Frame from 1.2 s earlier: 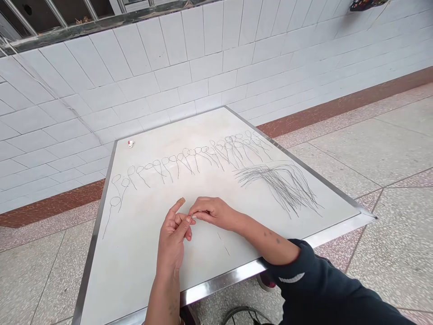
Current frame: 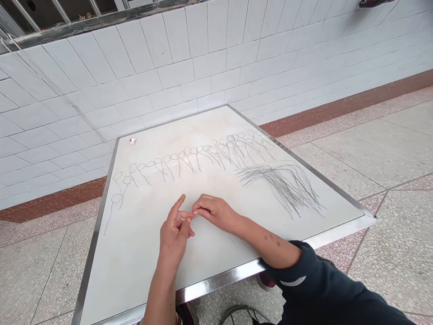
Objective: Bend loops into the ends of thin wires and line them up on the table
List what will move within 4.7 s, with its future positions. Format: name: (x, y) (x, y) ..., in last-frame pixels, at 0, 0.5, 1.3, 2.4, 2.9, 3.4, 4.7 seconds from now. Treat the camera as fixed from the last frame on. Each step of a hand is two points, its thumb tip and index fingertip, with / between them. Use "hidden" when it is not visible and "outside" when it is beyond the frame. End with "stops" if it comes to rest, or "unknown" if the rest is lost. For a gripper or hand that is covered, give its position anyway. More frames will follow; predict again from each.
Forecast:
thin dark wire: (211, 223) (210, 222) (202, 222) (191, 217) (187, 216) (182, 216) (193, 211)
left hand: (191, 217)/(183, 197) (193, 218)/(190, 198) (186, 211)/(174, 196) (183, 212)/(173, 199) (179, 213)/(169, 199) (169, 211)/(159, 200) (184, 209)/(174, 197)
right hand: (197, 210)/(194, 214) (197, 211)/(195, 217) (194, 215)/(190, 214) (197, 216)/(187, 219) (195, 219)/(185, 219) (197, 218)/(189, 219) (201, 213)/(198, 212)

